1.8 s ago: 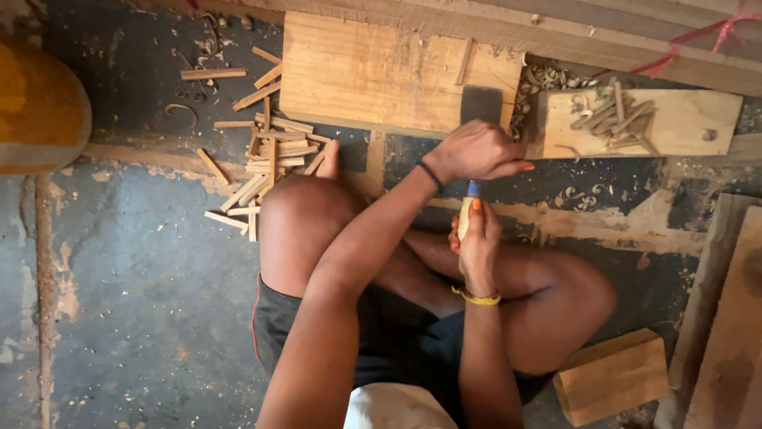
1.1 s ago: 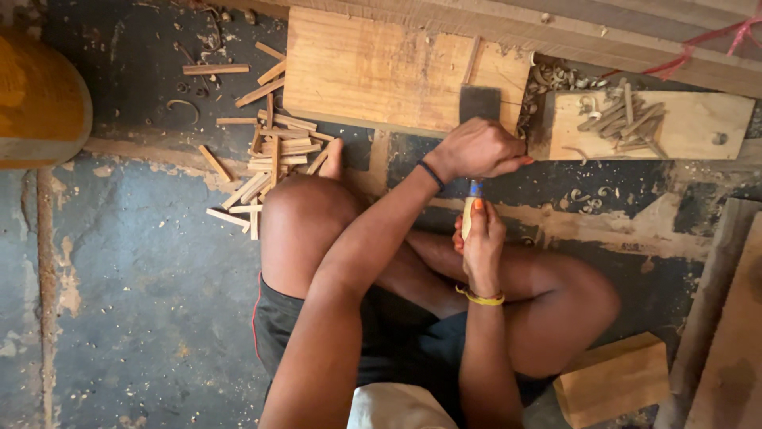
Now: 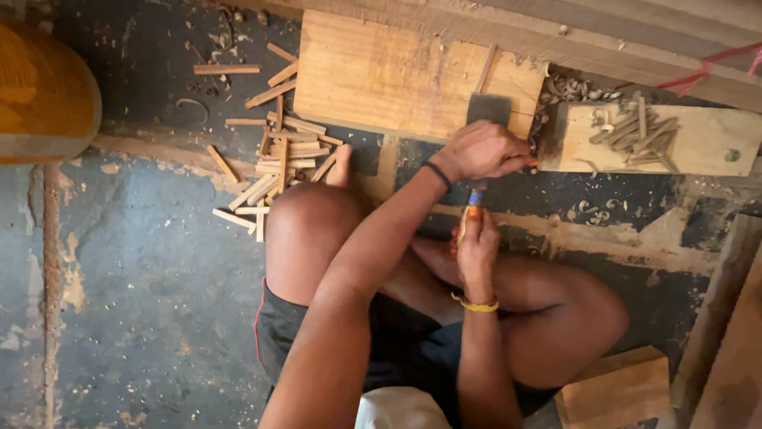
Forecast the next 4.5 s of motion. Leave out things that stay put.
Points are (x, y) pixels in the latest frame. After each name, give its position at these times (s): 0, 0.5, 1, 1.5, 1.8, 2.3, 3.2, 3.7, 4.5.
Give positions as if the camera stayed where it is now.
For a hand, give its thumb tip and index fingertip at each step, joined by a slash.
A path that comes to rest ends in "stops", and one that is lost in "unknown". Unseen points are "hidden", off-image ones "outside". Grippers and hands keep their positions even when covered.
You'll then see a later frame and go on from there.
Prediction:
wide metal scraper with blue-collared wooden handle: (479, 176) (473, 175) (491, 170) (476, 164) (474, 159) (477, 158) (487, 147) (494, 135) (486, 173)
left hand: (530, 164)/(518, 161) (522, 164)/(512, 160) (539, 150)/(524, 151) (524, 156)/(518, 153) (522, 153)/(520, 151) (523, 151)/(518, 149) (532, 134)/(531, 132) (556, 137)/(540, 131) (537, 180)/(515, 171)
right hand: (476, 210)/(462, 218) (464, 204)/(454, 215) (493, 202)/(480, 217) (467, 197)/(457, 213) (467, 191)/(453, 209) (467, 186)/(456, 205) (474, 170)/(462, 179) (500, 169)/(478, 179) (492, 208)/(475, 213)

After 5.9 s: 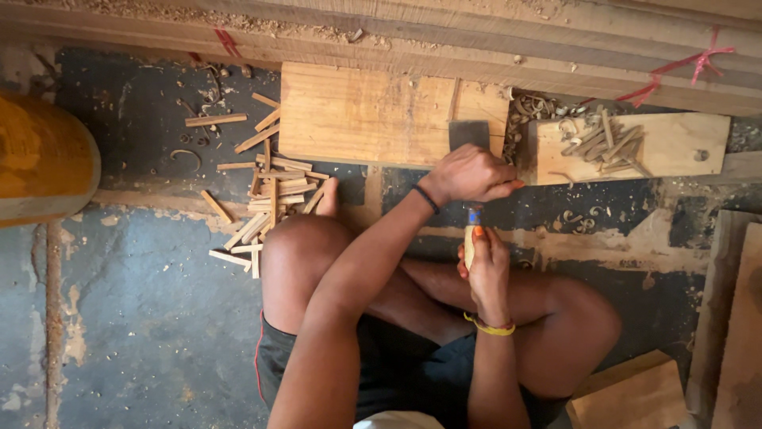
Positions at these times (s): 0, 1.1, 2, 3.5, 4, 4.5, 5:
wide metal scraper with blue-collared wooden handle: (472, 194) (463, 185) (469, 147) (486, 194) (473, 194) (468, 191) (462, 189)
left hand: (517, 188)/(501, 183) (509, 177)/(490, 170) (518, 143)/(509, 135) (452, 120)/(446, 107) (521, 199)/(512, 181) (510, 187)/(496, 182) (507, 179)/(488, 178)
right hand: (479, 228)/(466, 239) (461, 217)/(451, 231) (467, 177)/(454, 188) (485, 224)/(475, 230) (479, 224)/(465, 231) (474, 223)/(461, 233) (463, 220)/(451, 233)

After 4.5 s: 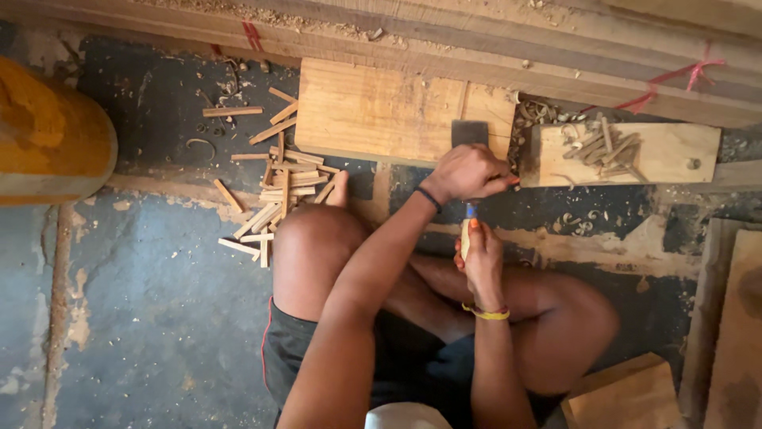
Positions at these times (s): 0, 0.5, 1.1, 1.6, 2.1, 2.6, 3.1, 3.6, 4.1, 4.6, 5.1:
wide metal scraper with blue-collared wooden handle: (470, 191) (465, 189) (469, 154) (482, 156) (490, 194) (487, 189) (489, 189) (488, 188) (484, 188) (485, 192) (477, 189)
left hand: (512, 186)/(498, 182) (508, 179)/(490, 179) (516, 146)/(495, 144) (505, 163)/(504, 151) (459, 136)/(460, 105) (459, 133)/(456, 113) (460, 125)/(454, 108) (459, 119)/(455, 107) (468, 120)/(454, 92) (527, 203)/(506, 193) (521, 193)/(495, 186)
right hand: (475, 222)/(462, 232) (464, 219)/(452, 232) (468, 184)/(456, 198) (484, 185)/(466, 193) (477, 218)/(471, 232) (473, 216)/(470, 227) (472, 216)/(471, 226) (474, 216)/(471, 228) (484, 219)/(471, 225) (496, 225)/(477, 229) (486, 218)/(470, 226)

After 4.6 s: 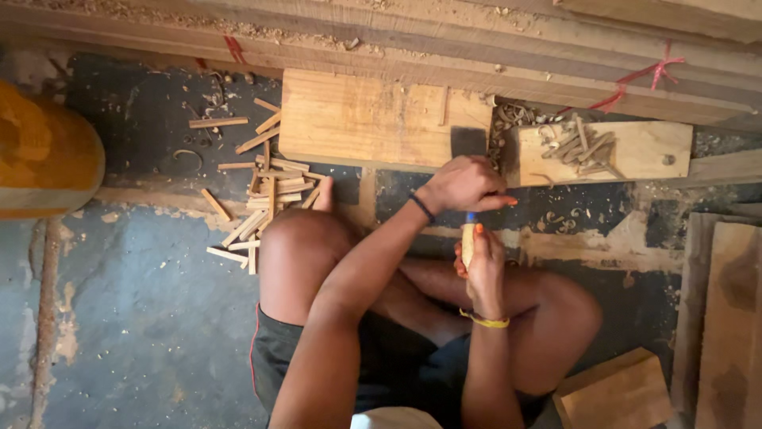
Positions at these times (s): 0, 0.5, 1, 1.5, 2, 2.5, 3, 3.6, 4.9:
wide metal scraper with blue-collared wooden handle: (469, 197) (460, 194) (452, 191) (451, 171) (453, 163) (503, 184) (486, 192) (467, 193) (451, 195)
left hand: (508, 206)/(489, 197) (502, 196)/(478, 191) (495, 171)/(485, 174) (492, 159)/(487, 161) (492, 162)/(480, 156) (440, 138)/(435, 102) (443, 133)/(434, 114) (511, 193)/(515, 158) (490, 173)/(480, 172)
right hand: (481, 228)/(464, 233) (472, 223)/(457, 231) (458, 221)/(445, 234) (451, 199)/(439, 213) (458, 185)/(443, 196) (493, 210)/(481, 215) (483, 221)/(472, 231) (474, 224)/(461, 234) (458, 225)/(446, 233)

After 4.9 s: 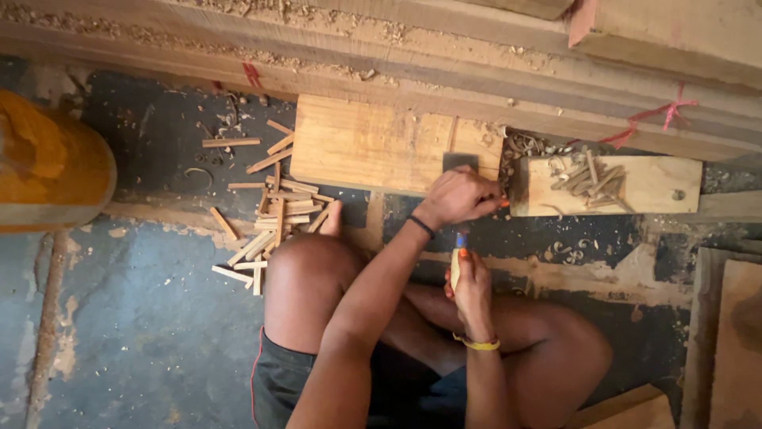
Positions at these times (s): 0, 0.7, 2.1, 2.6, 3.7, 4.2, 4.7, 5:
wide metal scraper with blue-collared wooden handle: (460, 220) (458, 208) (481, 207) (475, 210) (473, 210) (457, 213) (453, 214) (456, 205)
left hand: (501, 201)/(490, 199) (500, 188)/(486, 184) (442, 160)/(446, 136) (446, 161)/(444, 135) (481, 166)/(465, 124) (500, 201)/(492, 185) (492, 193)/(483, 189) (493, 182)/(487, 182)
right hand: (465, 251)/(453, 257) (459, 236)/(448, 248) (475, 236)/(467, 245) (469, 237)/(463, 246) (478, 240)/(464, 248) (465, 243)/(453, 255) (453, 241)/(441, 254) (455, 232)/(443, 243)

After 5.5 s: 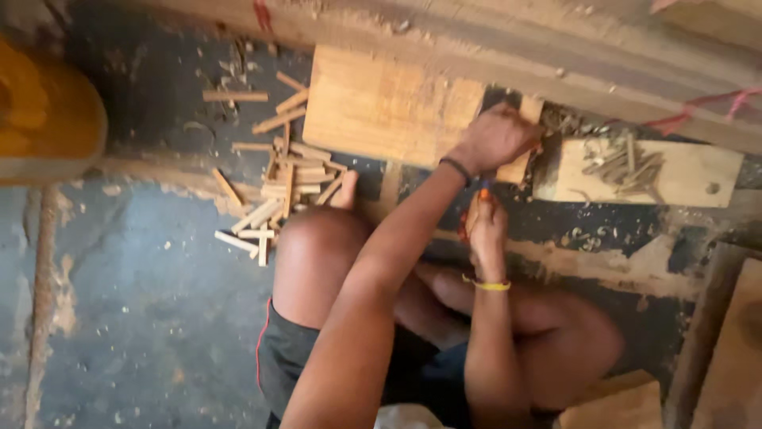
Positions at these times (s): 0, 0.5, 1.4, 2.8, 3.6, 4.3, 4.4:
wide metal scraper with blue-collared wooden handle: (491, 164) (493, 171) (486, 163) (487, 181) (466, 149) (480, 154) (485, 149)
small thin wooden stick: (494, 92) (498, 91) (652, 159) hidden hidden hidden hidden
left hand: (537, 146)/(527, 142) (492, 127)/(489, 106) (623, 164)/(611, 157) (215, 336)/(213, 332) (250, 296)/(228, 282) (174, 194)/(161, 182) (179, 175)/(168, 167)
right hand: (486, 196)/(474, 203) (481, 202)/(471, 205) (464, 188)/(461, 194) (463, 201)/(459, 207) (447, 173)/(455, 176) (454, 176)/(463, 181) (459, 175)/(467, 181)

